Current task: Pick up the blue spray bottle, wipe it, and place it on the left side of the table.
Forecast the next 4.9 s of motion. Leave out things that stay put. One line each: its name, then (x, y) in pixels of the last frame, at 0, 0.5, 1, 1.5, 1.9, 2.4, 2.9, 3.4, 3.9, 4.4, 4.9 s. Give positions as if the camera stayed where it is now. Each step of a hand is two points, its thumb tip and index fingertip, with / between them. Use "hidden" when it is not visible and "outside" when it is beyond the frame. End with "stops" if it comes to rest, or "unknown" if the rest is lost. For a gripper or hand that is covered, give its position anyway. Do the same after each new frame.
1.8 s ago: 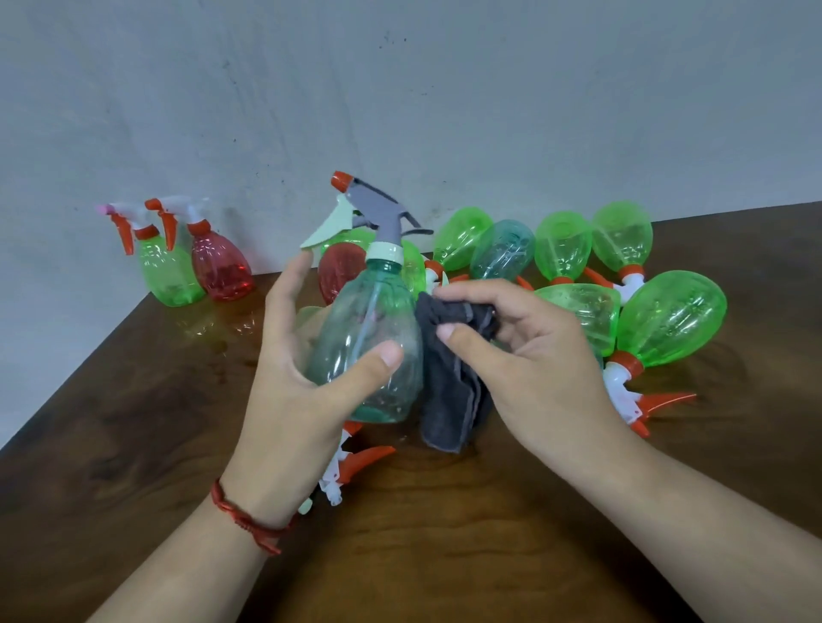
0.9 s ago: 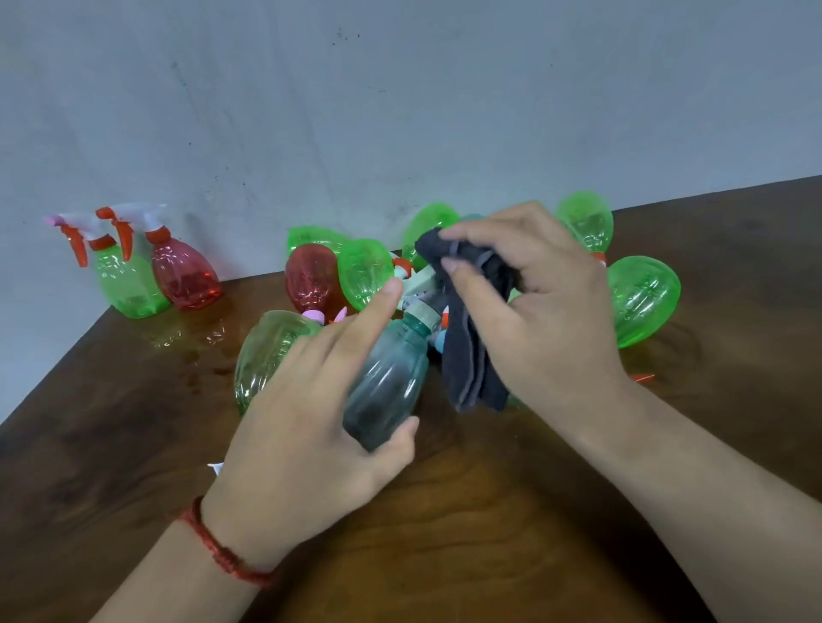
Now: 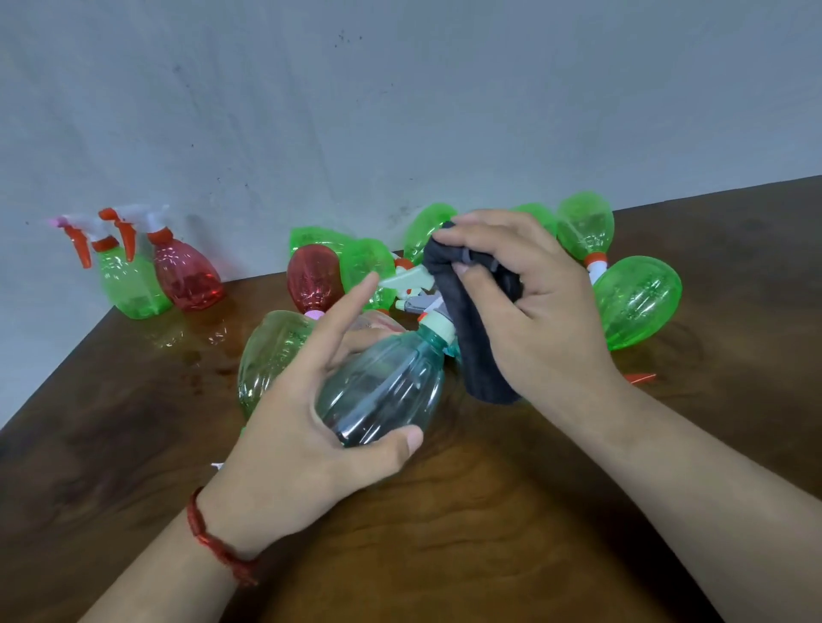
blue spray bottle with grey head: (389, 380) (382, 383) (348, 340) (363, 341) (329, 326) (336, 344) (373, 377) (388, 389) (346, 364) (355, 371) (306, 330)
dark grey cloth: (477, 321) (471, 321) (459, 323) (438, 350) (419, 362) (418, 378) (486, 301) (461, 330) (451, 340) (445, 341) (412, 406)
left hand: (427, 434)/(375, 278) (414, 418)/(352, 268) (378, 374)/(274, 246) (389, 363)/(292, 243) (384, 354)/(315, 289) (305, 320)/(311, 267) (397, 387)/(380, 286) (419, 398)/(398, 299) (359, 359)/(338, 266) (383, 378)/(357, 277) (331, 346)/(291, 294)
right hand: (471, 268)/(445, 241) (461, 268)/(448, 230) (455, 271)/(455, 236) (431, 304)/(423, 271) (419, 309)/(408, 276) (403, 335)/(388, 300) (485, 252)/(473, 218) (468, 285)/(430, 253) (465, 292)/(432, 276) (459, 298)/(420, 281) (411, 362)/(366, 312)

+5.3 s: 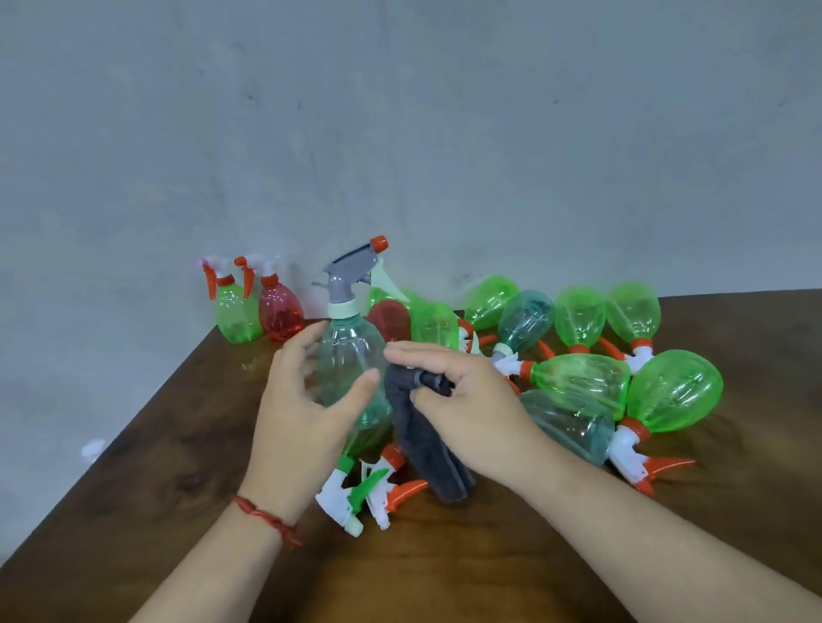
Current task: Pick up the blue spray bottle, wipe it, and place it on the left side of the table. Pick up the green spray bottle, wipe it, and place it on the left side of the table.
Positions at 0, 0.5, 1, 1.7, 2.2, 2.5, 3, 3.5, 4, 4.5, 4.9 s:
blue spray bottle with grey head: (349, 369) (273, 372) (296, 344) (317, 301) (322, 308) stops
dark grey cloth: (424, 430) (357, 417) (378, 419) (413, 401) (441, 404) (461, 458) (502, 487) (499, 446) (483, 447) (486, 454) (488, 445)
green spray bottle with green trigger: (353, 450) (353, 450) (353, 450) (353, 450) (353, 450) (353, 450) (360, 413) (370, 418) (374, 411) (334, 382) (406, 389)
left hand: (382, 370)/(339, 318) (291, 373)/(258, 344) (323, 363)/(273, 328) (340, 316)/(293, 309) (317, 368)/(323, 357) (306, 448)/(351, 436) (323, 448)/(354, 450) (364, 373)/(357, 358) (395, 426)/(375, 365) (376, 422)/(318, 339) (423, 455)/(377, 341)
right hand: (429, 395)/(389, 353) (356, 366)/(314, 331) (379, 369)/(349, 332) (415, 354)/(395, 321) (445, 366)/(436, 356) (469, 410)/(456, 398) (507, 442)/(493, 425) (500, 393)/(486, 380) (490, 404)/(480, 387) (493, 415)/(479, 398) (498, 403)/(489, 388)

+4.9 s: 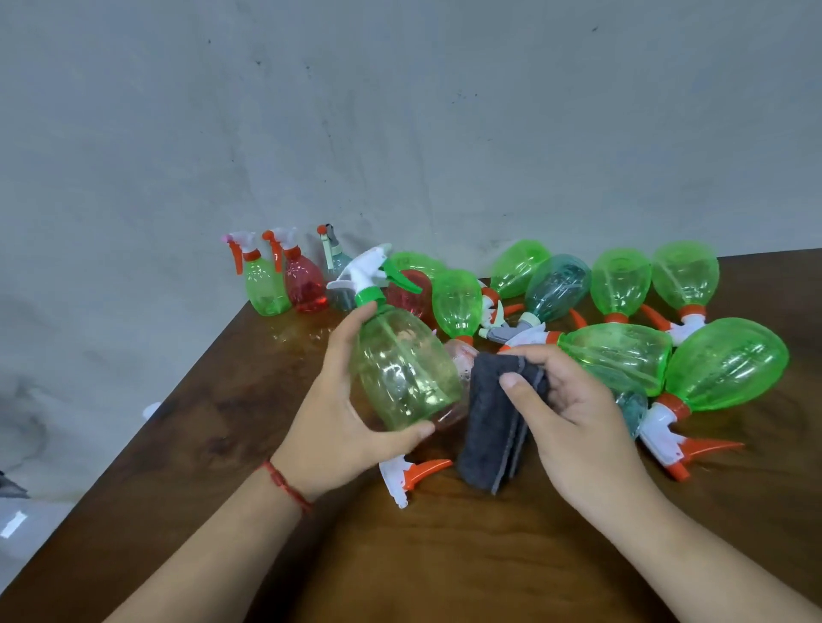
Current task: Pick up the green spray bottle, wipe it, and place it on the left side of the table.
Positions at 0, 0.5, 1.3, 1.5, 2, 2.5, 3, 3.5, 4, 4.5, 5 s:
dark grey cloth: (495, 421) (531, 404) (465, 338) (458, 365) (465, 356) (482, 346) (470, 357) (477, 351) (493, 343) (477, 369) (475, 355)
green spray bottle with green trigger: (403, 364) (461, 364) (453, 378) (430, 363) (447, 368) (465, 378) (446, 363) (446, 361) (466, 379) (427, 352) (439, 354)
left hand: (428, 429)/(379, 313) (484, 426)/(448, 314) (480, 422)/(434, 317) (468, 413)/(415, 308) (479, 414)/(431, 315) (495, 420)/(446, 320) (483, 408)/(429, 312) (489, 417)/(423, 313) (500, 435)/(450, 324) (482, 402)/(410, 309) (487, 410)/(419, 310)
right hand: (507, 379)/(497, 362) (528, 359)/(519, 333) (492, 356)/(451, 341) (482, 393)/(441, 389) (489, 378)/(447, 367) (512, 363)/(472, 337) (502, 375)/(456, 358) (511, 372)/(466, 348) (522, 360)/(482, 327) (511, 378)/(460, 365) (508, 373)/(460, 360)

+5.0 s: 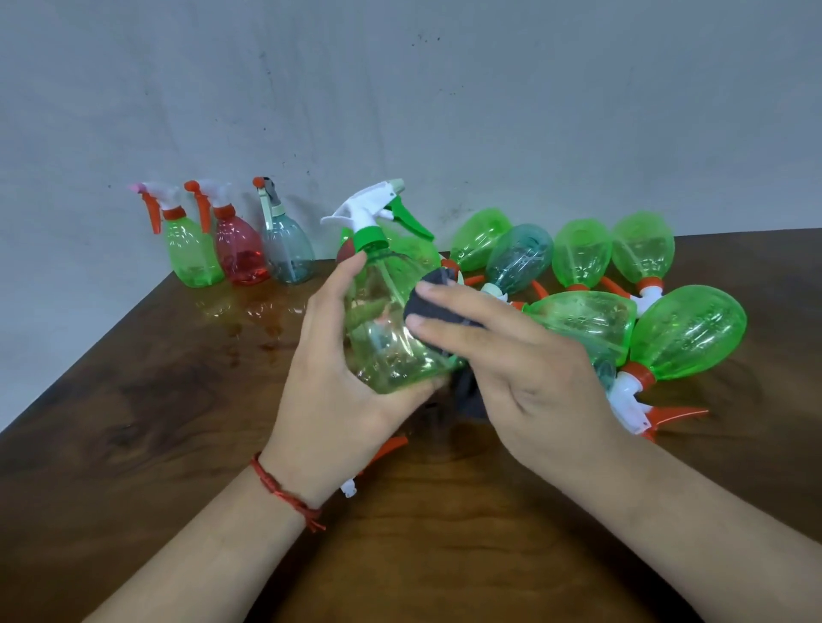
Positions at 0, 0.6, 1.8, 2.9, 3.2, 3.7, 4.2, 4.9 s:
dark grey cloth: (437, 312) (489, 322) (474, 313) (499, 343) (452, 358) (512, 353) (461, 325) (506, 340)
green spray bottle with green trigger: (394, 319) (439, 358) (420, 340) (438, 358) (370, 311) (443, 353) (416, 334) (441, 353)
left hand: (450, 378)/(372, 260) (468, 425)/(420, 284) (463, 412)/(391, 273) (475, 431)/(430, 286) (431, 366)/(354, 249) (485, 430)/(423, 278) (468, 405)/(400, 267) (480, 432)/(425, 282)
right hand: (475, 335)/(420, 317) (497, 310)/(457, 284) (498, 319)/(454, 279) (485, 324)/(452, 282) (473, 348)/(418, 312) (497, 304)/(463, 262) (491, 332)/(440, 298) (495, 312)/(454, 271)

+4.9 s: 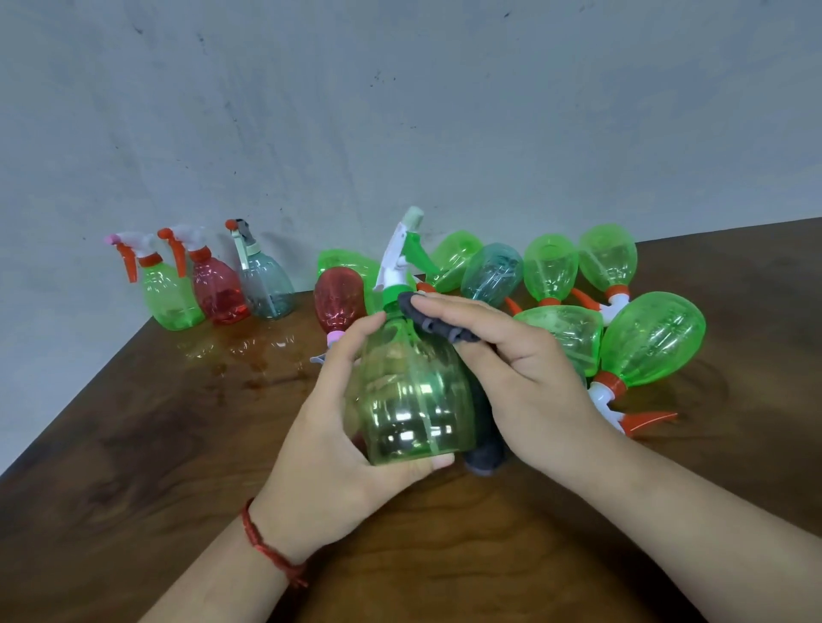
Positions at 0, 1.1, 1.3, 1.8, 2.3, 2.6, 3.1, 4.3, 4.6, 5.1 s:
dark grey cloth: (470, 366) (480, 375) (472, 375) (431, 372) (482, 374) (452, 353) (443, 381) (435, 390) (483, 372) (425, 343)
green spray bottle with green trigger: (410, 384) (414, 381) (413, 384) (355, 353) (420, 385) (411, 385) (372, 357) (354, 349) (404, 378) (377, 360)
left hand: (453, 459)/(389, 317) (454, 459)/(394, 315) (454, 466)/(389, 304) (414, 411)/(341, 296) (456, 472)/(400, 315) (455, 461)/(395, 310) (430, 419)/(355, 298) (412, 403)/(336, 288) (450, 461)/(378, 304) (428, 425)/(354, 293)
right hand: (460, 339)/(415, 304) (469, 333)/(431, 299) (465, 337)/(421, 310) (458, 371)/(395, 361) (474, 337)/(428, 309) (468, 346)/(414, 323) (461, 359)/(397, 344) (461, 367)/(394, 351) (465, 333)/(425, 291) (459, 356)/(402, 336)

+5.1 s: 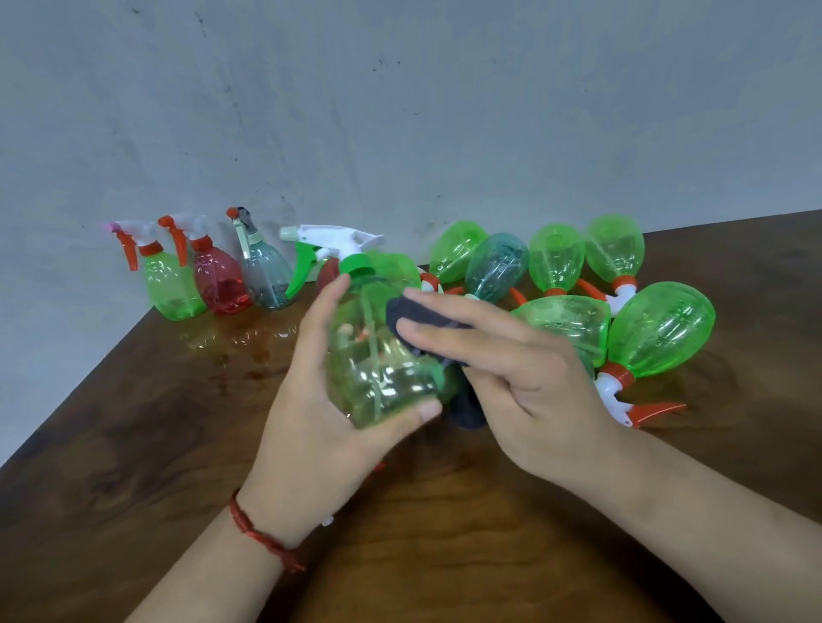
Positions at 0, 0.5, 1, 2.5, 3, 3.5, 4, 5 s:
dark grey cloth: (433, 331) (454, 352) (481, 360) (440, 382) (481, 366) (434, 377) (475, 370) (450, 406)
green spray bottle with green trigger: (384, 348) (394, 359) (413, 368) (348, 332) (411, 364) (346, 335) (398, 367) (355, 328)
left hand: (436, 414)/(360, 280) (444, 433)/(376, 288) (455, 448)/(388, 289) (415, 378)/(315, 270) (458, 443)/(387, 295) (403, 377)/(329, 272) (437, 406)/(378, 295) (314, 312)/(318, 279)
right hand: (467, 345)/(409, 324) (466, 337)/(408, 309) (473, 329)/(427, 297) (460, 361)/(402, 341) (469, 327)/(438, 284) (455, 366)/(395, 339) (465, 329)/(429, 282) (446, 370)/(416, 346)

